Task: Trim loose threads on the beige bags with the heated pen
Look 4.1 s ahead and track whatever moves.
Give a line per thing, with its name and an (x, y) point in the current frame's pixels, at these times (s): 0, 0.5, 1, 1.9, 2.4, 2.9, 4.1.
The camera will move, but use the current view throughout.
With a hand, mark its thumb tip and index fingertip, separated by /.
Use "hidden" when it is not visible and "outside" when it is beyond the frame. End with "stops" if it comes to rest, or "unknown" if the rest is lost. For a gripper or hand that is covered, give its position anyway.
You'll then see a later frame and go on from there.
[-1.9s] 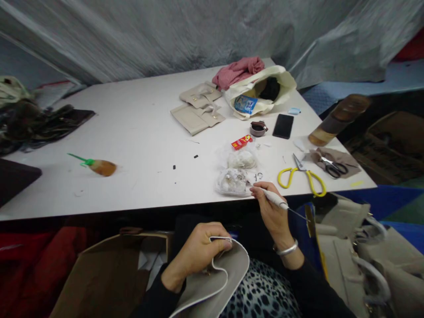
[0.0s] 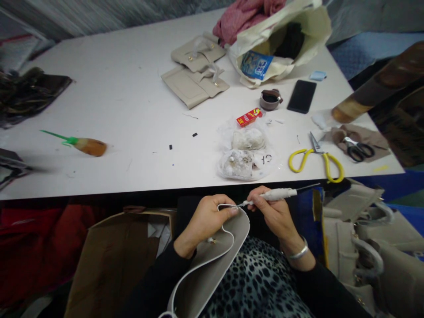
beige handbag: (212, 263) (214, 265) (206, 255) (195, 261) (194, 263) (194, 262) (195, 296)
white heated pen: (275, 194) (268, 200) (280, 185) (268, 188) (257, 192) (254, 188) (288, 247)
left hand: (237, 210)/(237, 211) (240, 218)/(239, 219) (228, 204)/(224, 205) (221, 205)/(218, 204) (222, 206)/(219, 207) (223, 203)/(219, 204) (226, 226)/(221, 221)
right hand: (252, 193)/(249, 201) (243, 205)/(244, 214) (262, 174)/(258, 173) (245, 188)/(241, 192) (236, 194)/(233, 200) (232, 191)/(230, 196) (260, 223)/(252, 216)

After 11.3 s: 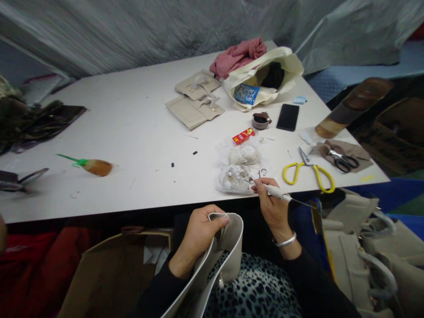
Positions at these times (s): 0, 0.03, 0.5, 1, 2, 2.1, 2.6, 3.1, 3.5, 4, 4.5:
beige handbag: (212, 267) (212, 267) (210, 268) (207, 277) (210, 285) (209, 285) (207, 284) (202, 275) (200, 274) (196, 278) (200, 283)
white heated pen: (275, 192) (275, 192) (270, 191) (267, 192) (256, 190) (253, 190) (264, 201) (282, 190) (272, 189) (265, 195) (259, 194)
left hand: (230, 218)/(226, 220) (230, 218)/(226, 220) (232, 217)/(227, 217) (231, 219)/(228, 218) (236, 224)/(236, 226) (235, 224)/(236, 226) (229, 221)/(229, 223) (222, 215)/(218, 216) (220, 213)/(214, 214) (220, 214)/(215, 214) (227, 221)/(222, 220)
right hand: (257, 183)/(255, 184) (257, 183)/(255, 184) (254, 185)/(251, 186) (250, 185)/(249, 187) (237, 198)/(242, 211) (233, 200)/(240, 212) (241, 201)/(239, 213) (262, 180)/(259, 185) (253, 182)/(251, 185) (246, 187)/(247, 188) (237, 198)/(237, 209)

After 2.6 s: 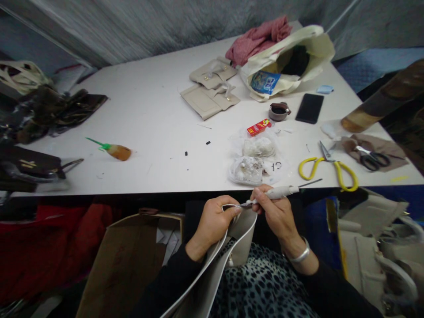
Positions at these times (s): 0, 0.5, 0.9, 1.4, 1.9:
beige handbag: (217, 263) (214, 255) (212, 253) (208, 256) (212, 261)
white heated pen: (278, 193) (299, 183) (287, 182) (279, 187) (274, 185)
left hand: (240, 209)/(240, 211) (234, 202)/(230, 204) (232, 200)/(226, 201) (233, 201)/(227, 201) (240, 209)/(234, 208)
right hand: (254, 190)/(251, 202) (278, 172)/(273, 176) (267, 173)/(265, 177) (259, 177)/(260, 179) (252, 187)/(250, 198)

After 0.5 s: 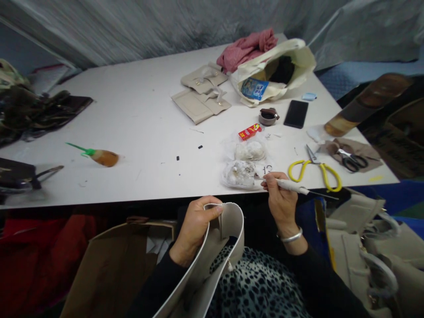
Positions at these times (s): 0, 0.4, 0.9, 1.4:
white heated pen: (289, 185) (278, 185) (270, 190) (266, 188)
left hand: (227, 207)/(223, 209) (225, 205)/(219, 206) (226, 206)/(220, 206) (233, 213)/(227, 213)
right hand: (269, 175)/(265, 180) (259, 176)/(257, 180) (251, 181)/(252, 183) (244, 191)/(243, 202)

